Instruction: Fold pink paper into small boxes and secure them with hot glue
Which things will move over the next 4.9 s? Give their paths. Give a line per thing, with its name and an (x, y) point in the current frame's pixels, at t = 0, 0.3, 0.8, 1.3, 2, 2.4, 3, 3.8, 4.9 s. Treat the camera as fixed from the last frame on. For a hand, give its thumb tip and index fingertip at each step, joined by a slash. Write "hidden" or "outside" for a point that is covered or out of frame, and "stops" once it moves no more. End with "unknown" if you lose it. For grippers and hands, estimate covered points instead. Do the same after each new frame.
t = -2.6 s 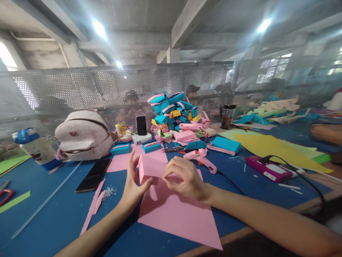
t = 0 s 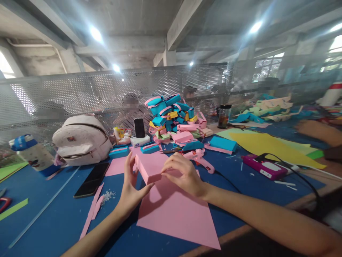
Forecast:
left hand: (153, 181)/(132, 153) (153, 181)/(131, 153) (153, 179)/(130, 153) (152, 182)/(127, 156) (149, 182)/(126, 158) (150, 183)/(129, 158) (154, 186)/(131, 158) (154, 182)/(132, 156) (155, 184)/(134, 157)
right hand: (162, 173)/(163, 173) (162, 173)/(164, 174) (161, 170)/(164, 172) (162, 168)/(164, 171) (162, 164)/(165, 167) (161, 174)/(160, 171) (161, 178)/(160, 177) (160, 174)/(162, 176) (160, 177)/(161, 179)

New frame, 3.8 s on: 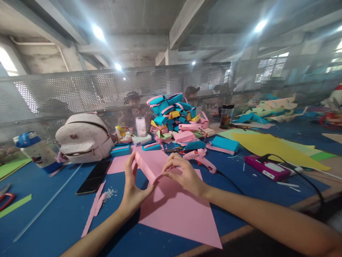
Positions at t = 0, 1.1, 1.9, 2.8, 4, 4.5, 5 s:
right hand: (162, 172)/(165, 174) (162, 175)/(164, 177) (162, 176)/(163, 178) (161, 177)/(162, 177) (164, 166)/(166, 169) (162, 183)/(163, 182) (163, 173)/(165, 174)

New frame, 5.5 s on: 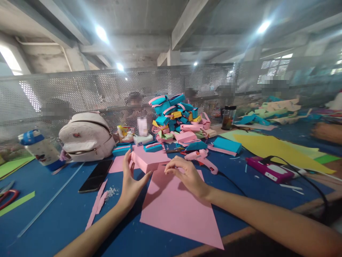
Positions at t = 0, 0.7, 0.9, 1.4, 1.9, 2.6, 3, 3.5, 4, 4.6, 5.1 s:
pink folded paper box: (149, 158) (145, 158) (131, 149) (115, 145) (138, 155) (145, 162) (144, 162) (146, 162) (145, 158) (146, 163) (142, 161)
left hand: (150, 169)/(131, 150) (147, 167)/(129, 149) (134, 159)/(112, 143) (119, 151)/(97, 142) (139, 164)/(120, 146) (151, 174)/(133, 151) (151, 174)/(133, 152) (151, 174)/(133, 151) (144, 167)/(130, 150) (150, 172)/(134, 151) unknown
right hand: (168, 168)/(167, 174) (162, 178)/(174, 189) (153, 186)/(167, 193) (111, 192)/(110, 194) (149, 161)/(145, 160) (150, 169)/(153, 172) (149, 170)/(151, 172) (149, 172)/(151, 174) (152, 165)/(153, 165) (154, 165)/(156, 171) (105, 191)/(107, 187)

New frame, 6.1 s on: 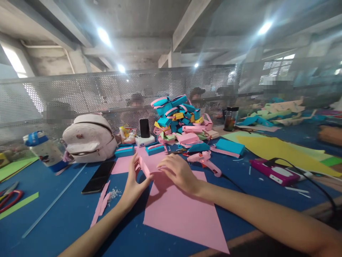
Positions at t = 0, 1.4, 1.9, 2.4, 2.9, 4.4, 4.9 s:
pink folded paper box: (151, 165) (153, 165) (154, 172) (154, 172) (156, 174) (155, 179) (155, 179)
left hand: (151, 174)/(137, 153) (155, 176)/(141, 153) (155, 182)/(146, 158) (155, 183)/(146, 158) (157, 184)/(154, 164) (139, 145)/(141, 144) (142, 134)/(139, 132)
right hand: (163, 167)/(159, 168) (163, 168)/(164, 170) (161, 174)/(164, 175) (162, 173)/(163, 174) (163, 169)/(166, 174) (148, 136)/(141, 136) unknown

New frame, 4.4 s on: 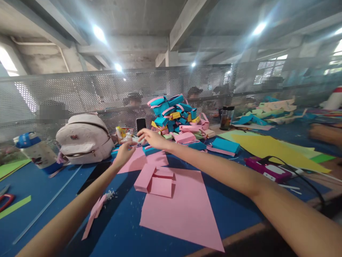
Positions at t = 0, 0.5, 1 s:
left hand: (136, 146)/(138, 145) (139, 134)/(136, 132) (139, 133)/(136, 130)

